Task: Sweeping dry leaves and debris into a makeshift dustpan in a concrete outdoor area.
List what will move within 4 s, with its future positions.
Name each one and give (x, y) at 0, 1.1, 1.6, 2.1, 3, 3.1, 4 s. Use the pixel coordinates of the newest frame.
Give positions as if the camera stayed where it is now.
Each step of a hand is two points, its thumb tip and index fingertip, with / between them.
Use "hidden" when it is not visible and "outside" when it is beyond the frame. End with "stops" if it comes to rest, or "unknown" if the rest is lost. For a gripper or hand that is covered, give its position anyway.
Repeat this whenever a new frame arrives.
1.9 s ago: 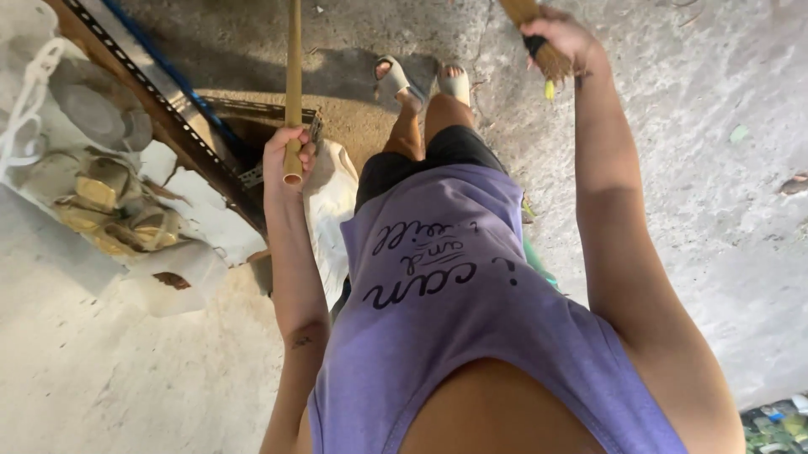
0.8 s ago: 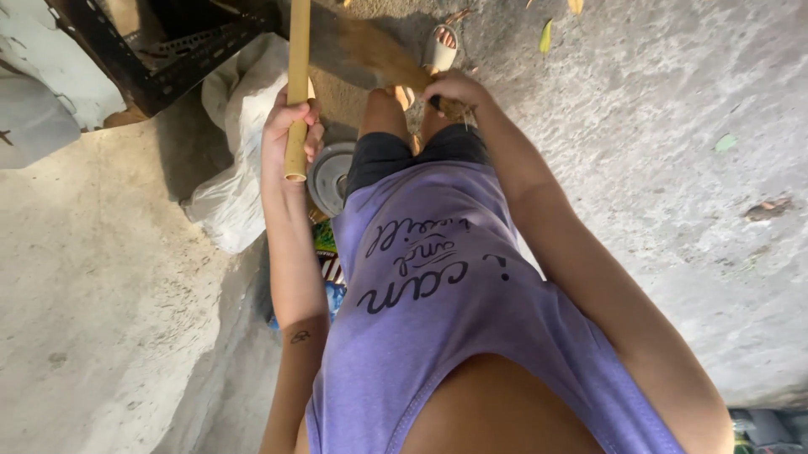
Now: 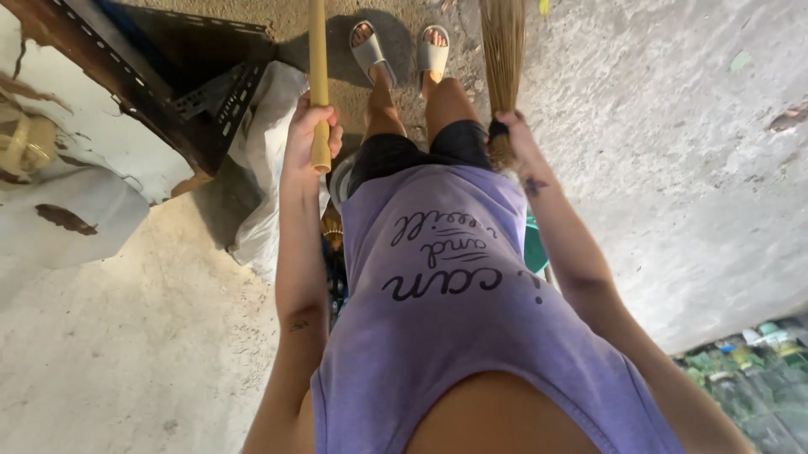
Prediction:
dustpan with long yellow handle: (318, 63) (325, 46) (340, 83) (408, 150) (425, 207) (420, 209) (429, 201)
stick broom with black binding: (502, 53) (424, 68) (510, 147) (520, 178) (547, 203) (540, 200) hidden
left hand: (327, 108)/(324, 91) (316, 89)/(319, 71) (336, 124)/(336, 107) (396, 185)/(396, 173) (418, 233)/(419, 221) (415, 233)/(415, 220) (421, 234)/(420, 221)
right hand: (498, 108)/(496, 106) (434, 61)/(417, 70) (505, 161)/(496, 166) (526, 188)/(510, 190) (545, 202)/(536, 203) (543, 193)/(535, 193) unknown

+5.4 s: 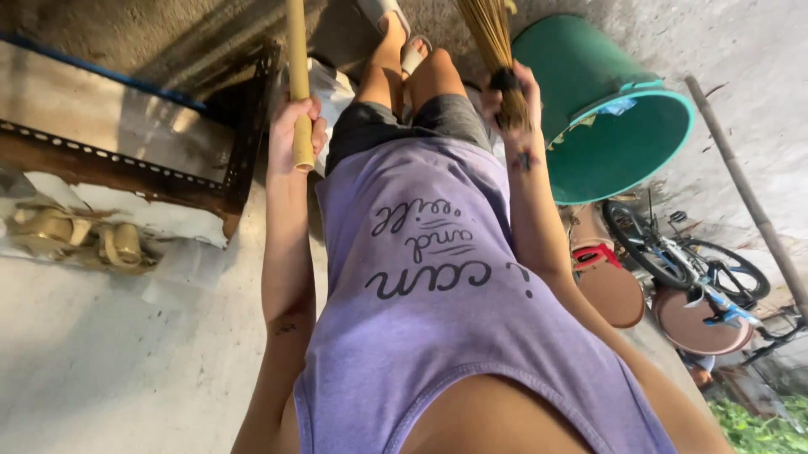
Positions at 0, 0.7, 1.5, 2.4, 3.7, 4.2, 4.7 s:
dustpan with long yellow handle: (298, 63) (292, 52) (431, 41) (471, 85) (429, 109) (366, 140) (327, 123)
stick broom with black binding: (490, 38) outside outside outside (462, 23) outside outside
left hand: (303, 101)/(303, 87) (300, 97)/(297, 86) (450, 96)/(444, 93) (502, 117)/(493, 107) (454, 136)/(440, 115) (378, 154)/(368, 133) (348, 150)/(338, 130)
right hand: (519, 65)/(493, 69) outside outside outside outside/(512, 13) outside outside

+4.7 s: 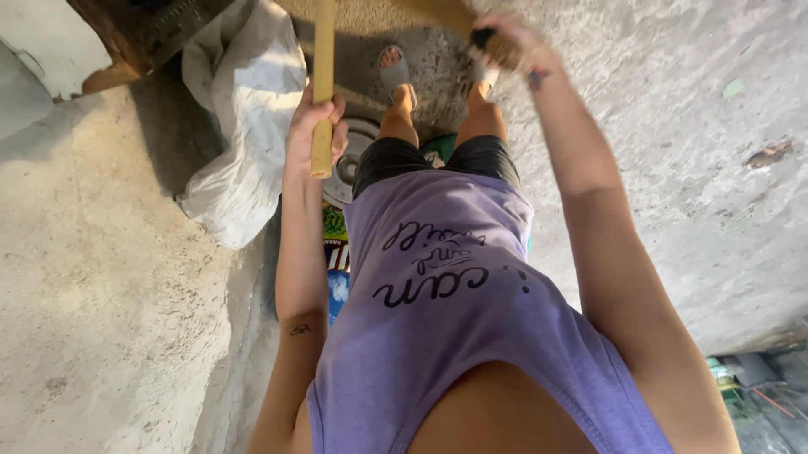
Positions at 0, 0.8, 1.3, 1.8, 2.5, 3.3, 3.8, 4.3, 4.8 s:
dustpan with long yellow handle: (323, 66) outside outside outside outside outside outside outside hidden
stick broom with black binding: (448, 15) outside outside outside outside outside outside outside outside
left hand: (327, 104)/(325, 81) outside outside outside outside outside outside outside outside
right hand: (468, 35)/(466, 40) outside outside outside outside outside outside outside outside

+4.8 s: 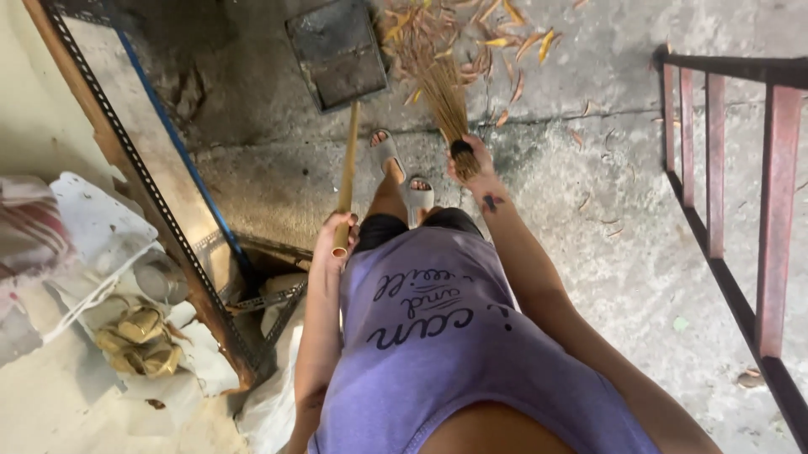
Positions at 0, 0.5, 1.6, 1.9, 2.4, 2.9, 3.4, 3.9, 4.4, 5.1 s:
dustpan with long yellow handle: (352, 107) (320, 71) (344, 28) (363, 41) (372, 57) (378, 53) (375, 15) (285, 15) (244, 32) outside
stick broom with black binding: (446, 103) (505, 96) (504, 101) (481, 100) (585, 129) (602, 109) (477, 34) (486, 26) outside outside
pile of dry leaves: (448, 35) (418, 32) (418, 32) (418, 32) (425, 16) (430, 3) outside (412, 16) stops
left hand: (346, 211)/(346, 213) (306, 182)/(307, 183) (303, 124)/(307, 123) (333, 125)/(336, 124) (352, 130)/(353, 129) (358, 133)/(359, 134) (358, 134)/(358, 139) (294, 121)/(297, 130) (262, 115)/(265, 123) (298, 86)/(303, 93)
right hand: (466, 130)/(456, 142) (489, 107)/(482, 115) (481, 129)/(473, 134) (486, 133)/(473, 141) (572, 137)/(565, 147) (591, 130)/(575, 139) (479, 74)/(473, 86) (463, 45)/(462, 53) (432, 35)/(436, 38) (478, 57)/(489, 52)

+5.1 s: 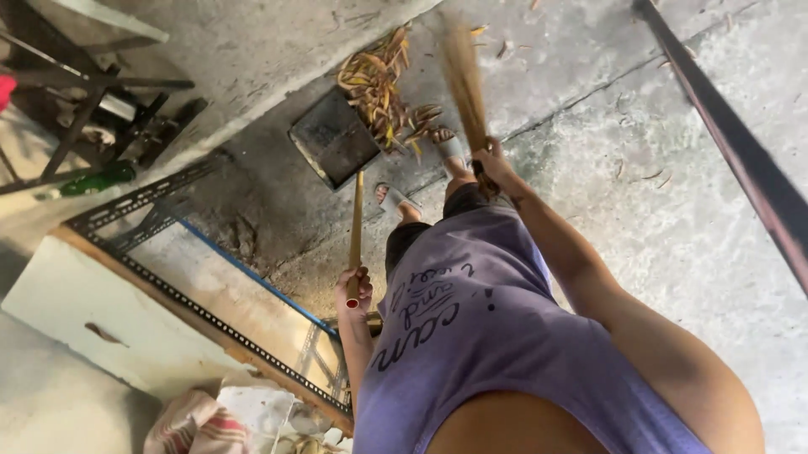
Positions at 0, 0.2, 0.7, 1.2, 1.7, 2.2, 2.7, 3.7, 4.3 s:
dustpan with long yellow handle: (353, 170) (366, 147) (399, 98) (441, 74) (438, 78) (415, 85) (404, 102) (344, 188) (314, 231)
stick broom with black binding: (465, 88) (533, 45) (460, 44) (524, 47) (520, 64) (473, 74) (490, 41) (426, 84) (388, 127)
pile of dry leaves: (383, 91) (383, 91) (383, 91) (383, 91) (383, 91) (412, 62) (386, 100) stops
left hand: (354, 266)/(358, 267) (364, 258)/(368, 255) (383, 230)/(382, 232) (383, 206)/(387, 208) (376, 204)/(377, 215) (376, 219)/(380, 221) (384, 237)/(387, 237) (375, 290)/(380, 296) (351, 316)/(353, 317)
right hand: (477, 145)/(484, 132) (513, 85)/(525, 77) (446, 98)/(461, 88) (483, 84)/(500, 82) (485, 117)/(500, 112) (454, 128)/(470, 120) (467, 84)/(479, 80) (443, 140)/(452, 113) (427, 169)/(430, 146)

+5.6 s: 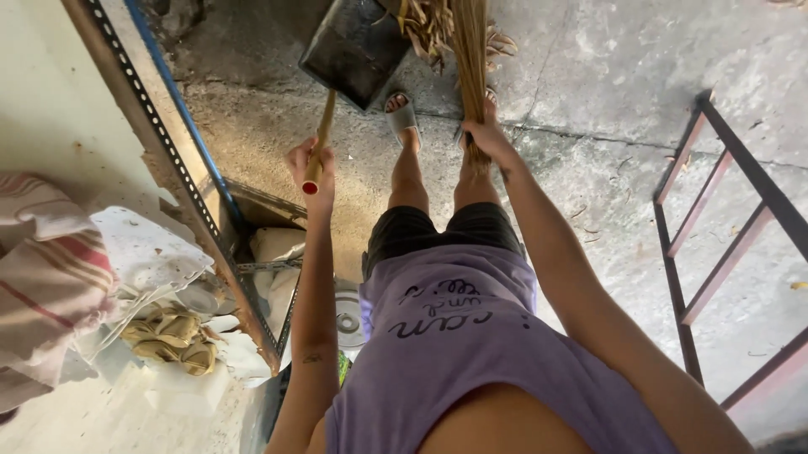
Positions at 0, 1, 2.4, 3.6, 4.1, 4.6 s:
dustpan with long yellow handle: (338, 83) (343, 60) (360, 61) (360, 73) (353, 67) (343, 68)
stick broom with black binding: (471, 61) (508, 90) (464, 99) (496, 117) (483, 122) (447, 113)
pile of dry leaves: (436, 28) (442, 39) (419, 39) (403, 55) (398, 50) (377, 45)
left hand: (332, 151)/(316, 142) (344, 121)/(348, 114) (387, 102)/(392, 98) (370, 133)/(376, 130) (350, 137)/(356, 135) (345, 139)/(349, 135)
right hand: (467, 124)/(486, 99) (510, 158)/(529, 126) (467, 170)/(482, 142) (475, 174)/(489, 166) (479, 206)/(496, 186) (463, 187)/(471, 170)

